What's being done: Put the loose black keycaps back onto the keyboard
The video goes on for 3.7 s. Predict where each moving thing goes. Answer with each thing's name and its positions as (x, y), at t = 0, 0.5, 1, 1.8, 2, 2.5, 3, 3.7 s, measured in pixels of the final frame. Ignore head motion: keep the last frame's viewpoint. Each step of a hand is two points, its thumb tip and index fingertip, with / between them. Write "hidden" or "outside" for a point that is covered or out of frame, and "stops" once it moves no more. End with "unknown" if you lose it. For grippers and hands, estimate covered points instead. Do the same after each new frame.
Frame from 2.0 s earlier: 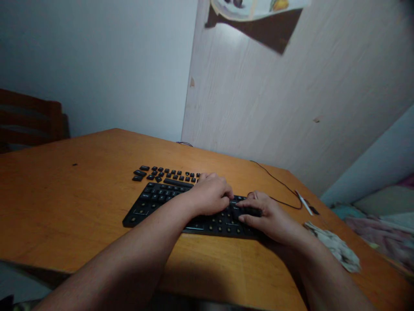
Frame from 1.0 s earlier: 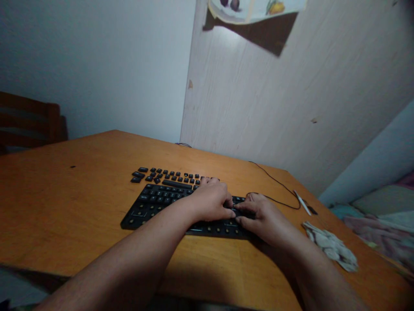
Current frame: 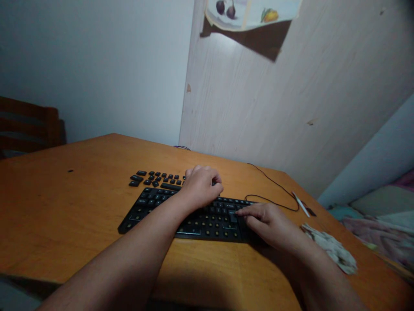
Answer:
left hand: (219, 186)/(219, 187) (217, 181)/(215, 185) (215, 178)/(213, 182) (210, 168)/(208, 172) (203, 155)/(202, 161) (151, 139)/(148, 141) (104, 166)/(104, 165) (127, 168)/(122, 169)
right hand: (249, 221)/(233, 219) (246, 222)/(232, 220) (246, 220)/(236, 223) (249, 208)/(239, 207) (255, 197)/(247, 194) (254, 193)/(252, 197) (255, 192)/(252, 194) (251, 196)/(251, 198)

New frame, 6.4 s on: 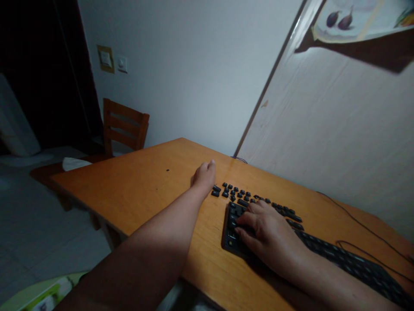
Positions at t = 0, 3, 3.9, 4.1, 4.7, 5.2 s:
small black keycap: (225, 184) (225, 183) (236, 191) (244, 215) (243, 226) (243, 227)
right hand: (240, 229)/(239, 232) (224, 184)/(226, 185) (238, 192)/(238, 193) (249, 219)/(247, 218) (250, 234)/(249, 236) (247, 230)/(253, 246)

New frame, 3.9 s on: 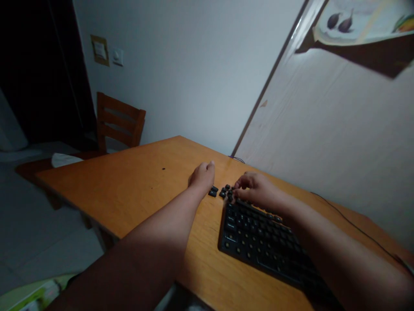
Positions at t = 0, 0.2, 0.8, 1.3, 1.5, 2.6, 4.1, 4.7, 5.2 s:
small black keycap: (234, 191) (241, 216) (241, 227) stops
small black keycap: (228, 187) (228, 187) (228, 187) (228, 187) (228, 187) (228, 187) (227, 186) (229, 184) (227, 177)
left hand: (212, 162)/(211, 174) (212, 162)/(211, 174) (212, 162)/(210, 173) (213, 163)/(211, 174) (213, 163)/(211, 174) (213, 163)/(211, 174) (214, 163)/(212, 175) (215, 164)/(212, 175) (220, 168)/(219, 172)
right hand: (236, 193)/(236, 194) (247, 220)/(245, 219) (247, 235)/(246, 238) (244, 232)/(251, 248) (244, 230)/(249, 247) (253, 241)/(250, 251) (227, 186)/(230, 187) (230, 187)/(231, 187) (227, 180)/(229, 183)

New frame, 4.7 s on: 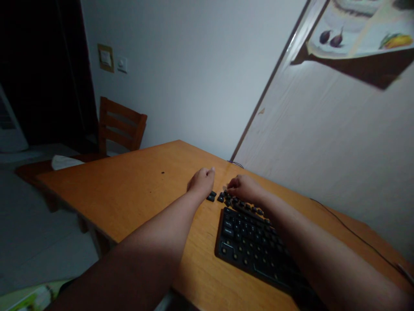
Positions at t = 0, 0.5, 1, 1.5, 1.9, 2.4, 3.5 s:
small black keycap: (227, 189) (226, 182) (229, 181) (235, 186) (243, 216) (244, 236) (243, 236)
left hand: (213, 169)/(211, 180) (218, 173)/(217, 177) (231, 180)/(228, 181) (239, 183)/(233, 184) (237, 178)/(233, 180) (233, 176)/(228, 179) (231, 179)/(226, 181)
right hand: (228, 191)/(229, 192) (225, 185)/(227, 187) (231, 184)/(230, 184) (236, 188)/(236, 188) (246, 218)/(246, 217) (251, 243)/(254, 251) (248, 240)/(251, 255)

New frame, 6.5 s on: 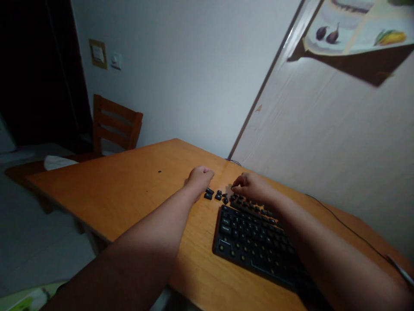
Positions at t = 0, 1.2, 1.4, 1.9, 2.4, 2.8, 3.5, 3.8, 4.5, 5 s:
small black keycap: (233, 188) (250, 236) stops
small black keycap: (236, 195) (236, 195) (236, 195) (236, 195) (236, 195) (236, 195) (235, 193) (235, 192) (260, 241) (258, 240)
right hand: (235, 191)/(233, 191) (255, 242)/(256, 256) (258, 247)/(255, 256) (262, 254)/(253, 248) (262, 254)/(252, 251) (262, 219)/(254, 215) (237, 197)/(236, 194) (237, 195)/(237, 195) (265, 247)/(264, 250) (264, 247)/(267, 256)

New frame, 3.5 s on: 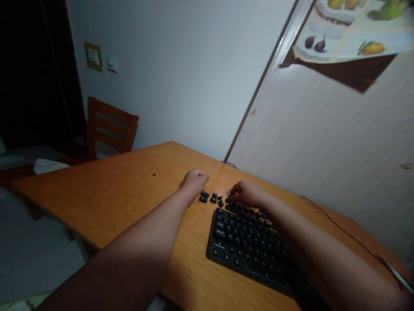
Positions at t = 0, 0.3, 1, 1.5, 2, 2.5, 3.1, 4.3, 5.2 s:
small black keycap: (231, 195) (231, 194) (255, 243) stops
small black keycap: (237, 200) (237, 200) (237, 200) (237, 200) (237, 200) (237, 200) (237, 200) (246, 206) (260, 247)
right hand: (233, 200)/(232, 197) (232, 197)/(232, 198) (260, 250)/(259, 253) (258, 250)/(261, 259) (258, 253)/(254, 259) (267, 259)/(256, 254) (263, 229)/(254, 226) (250, 208)/(247, 207) (267, 254)/(268, 265)

